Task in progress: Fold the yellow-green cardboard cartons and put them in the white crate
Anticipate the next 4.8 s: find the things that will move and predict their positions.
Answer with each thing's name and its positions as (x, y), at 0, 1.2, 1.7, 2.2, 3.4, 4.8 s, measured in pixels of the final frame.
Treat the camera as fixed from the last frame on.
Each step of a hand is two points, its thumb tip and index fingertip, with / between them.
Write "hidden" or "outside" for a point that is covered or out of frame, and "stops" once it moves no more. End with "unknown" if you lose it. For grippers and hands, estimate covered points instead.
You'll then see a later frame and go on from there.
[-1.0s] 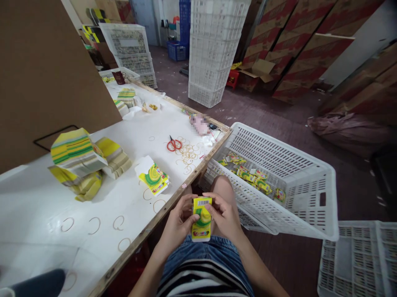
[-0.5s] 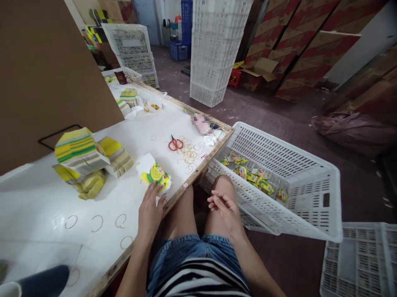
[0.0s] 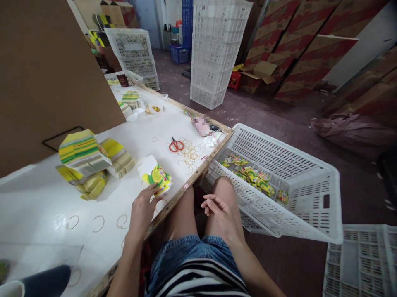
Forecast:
yellow-green cardboard carton: (154, 177) (141, 184) (200, 196) (190, 221) (192, 204) (200, 219)
left hand: (160, 194)/(161, 189) (131, 194)/(133, 192) (188, 220)/(187, 204) unknown
right hand: (207, 199)/(204, 198) (205, 201)/(197, 204) (206, 203)/(202, 206) (200, 211)/(200, 213) (200, 209)/(202, 205) (203, 211)/(202, 200)

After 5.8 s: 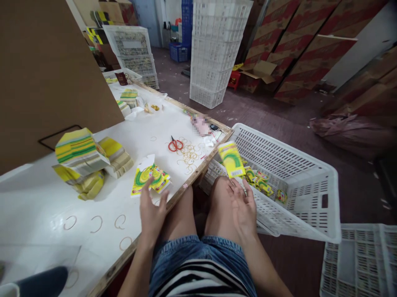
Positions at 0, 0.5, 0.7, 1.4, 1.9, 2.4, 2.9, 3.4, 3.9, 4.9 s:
yellow-green cardboard carton: (143, 177) (143, 174) (144, 168) (197, 217) (195, 215) (200, 212) (203, 225) (202, 227) (199, 224) (198, 220)
left hand: (168, 191)/(156, 179) (139, 191)/(140, 179) (138, 196)/(140, 181) (191, 215)/(204, 205) (194, 215)/(199, 201) (198, 210)/(187, 196) (203, 225)/(198, 214) (200, 219)/(201, 205) (199, 219)/(201, 203) (199, 216)/(199, 200)
right hand: (232, 190)/(236, 180) (214, 195)/(212, 193) (208, 197)/(202, 196) (200, 212)/(205, 212) (200, 213)/(196, 209) (204, 207)/(206, 200) (206, 209)/(205, 217) (209, 210)/(202, 207) (205, 212)/(202, 204) (202, 211)/(202, 203)

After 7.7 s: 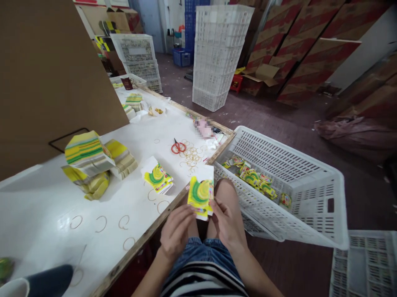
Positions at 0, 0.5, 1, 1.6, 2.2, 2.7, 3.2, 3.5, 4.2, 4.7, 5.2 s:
yellow-green cardboard carton: (201, 194) (199, 201) (199, 198) (198, 206) (199, 200) (203, 202) (205, 208) (204, 210) (206, 227) (207, 221) (209, 222)
left hand: (187, 220)/(196, 216) (191, 206)/(194, 206) (155, 183)/(149, 178) (197, 216)/(206, 202) (196, 205)/(188, 193) (202, 214)/(192, 189) (203, 218)/(196, 193) (202, 219)/(196, 196) (203, 227)/(201, 209) (205, 220)/(204, 200) (207, 219)/(204, 199)
right hand: (212, 200)/(203, 198) (204, 206)/(199, 206) (206, 202)/(204, 205) (206, 207)/(199, 211) (204, 207)/(201, 203) (204, 209)/(209, 188) (206, 211)/(210, 191) (206, 211)/(208, 193) (210, 209)/(210, 215) (216, 206)/(207, 202) (209, 207)/(207, 199)

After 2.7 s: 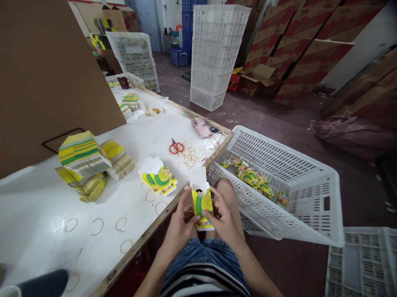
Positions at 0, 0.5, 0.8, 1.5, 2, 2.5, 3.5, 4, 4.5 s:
yellow-green cardboard carton: (202, 203) (205, 209) (204, 211) (206, 228) (207, 222) (208, 223) hidden hidden hidden
yellow-green cardboard carton: (163, 178) (163, 178) (163, 178) (163, 178) (163, 178) (163, 178) (205, 186) (195, 208) (196, 206)
left hand: (202, 215)/(192, 189) (202, 219)/(196, 194) (201, 220)/(196, 197) (203, 228)/(200, 210) (205, 221)/(204, 200) (206, 220)/(204, 200) (196, 218)/(207, 208) (190, 218)/(204, 202) (193, 210)/(203, 198)
right hand: (204, 210)/(209, 188) (206, 212)/(210, 192) (206, 212)/(207, 193) (210, 209)/(210, 216) (216, 207)/(206, 202) (209, 208)/(206, 200) (208, 197)/(204, 195) (203, 210)/(205, 208) (205, 208)/(205, 203)

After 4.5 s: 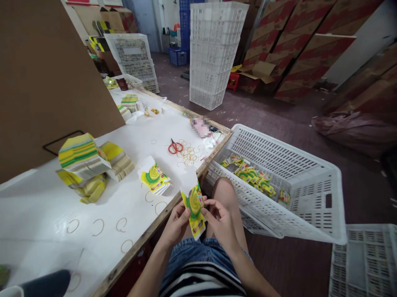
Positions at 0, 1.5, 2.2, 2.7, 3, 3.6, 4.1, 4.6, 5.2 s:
yellow-green cardboard carton: (194, 205) (207, 225) (204, 218) (209, 223) (255, 157) hidden hidden hidden hidden
yellow-green cardboard carton: (153, 175) (153, 175) (153, 175) (153, 175) (153, 175) (199, 199) (194, 214) (196, 207) (203, 225)
left hand: (191, 210)/(201, 197) (205, 226)/(202, 207) (203, 218)/(204, 200) (208, 218)/(206, 199) (170, 192)/(161, 176) (184, 215)/(192, 208) (189, 214)/(202, 202) (196, 207)/(195, 197) (202, 227)/(200, 207)
right hand: (203, 208)/(204, 203) (212, 207)/(209, 216) (207, 212)/(206, 199) (211, 203)/(207, 199) (234, 191)/(233, 185) (207, 200)/(201, 200) (201, 211)/(203, 209) (202, 209)/(203, 213) (209, 207)/(205, 213)

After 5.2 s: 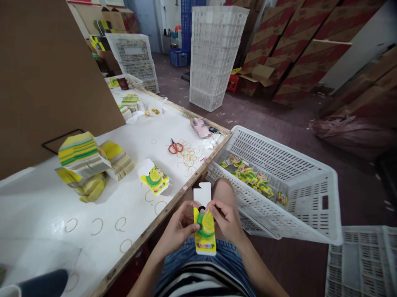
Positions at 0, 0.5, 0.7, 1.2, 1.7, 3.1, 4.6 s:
yellow-green cardboard carton: (153, 177) (153, 177) (153, 177) (153, 177) (155, 177) (196, 209) (204, 229)
left hand: (203, 226)/(200, 207) (202, 218)/(201, 200) (201, 219)/(202, 201) (205, 218)/(204, 199) (155, 194)/(158, 188) (194, 215)/(201, 201) (202, 229)/(200, 212)
right hand: (209, 206)/(205, 213) (211, 209)/(205, 201) (205, 212)/(205, 200) (210, 204)/(207, 199) (213, 199)/(211, 198) (203, 210)/(202, 209) (208, 209)/(207, 218)

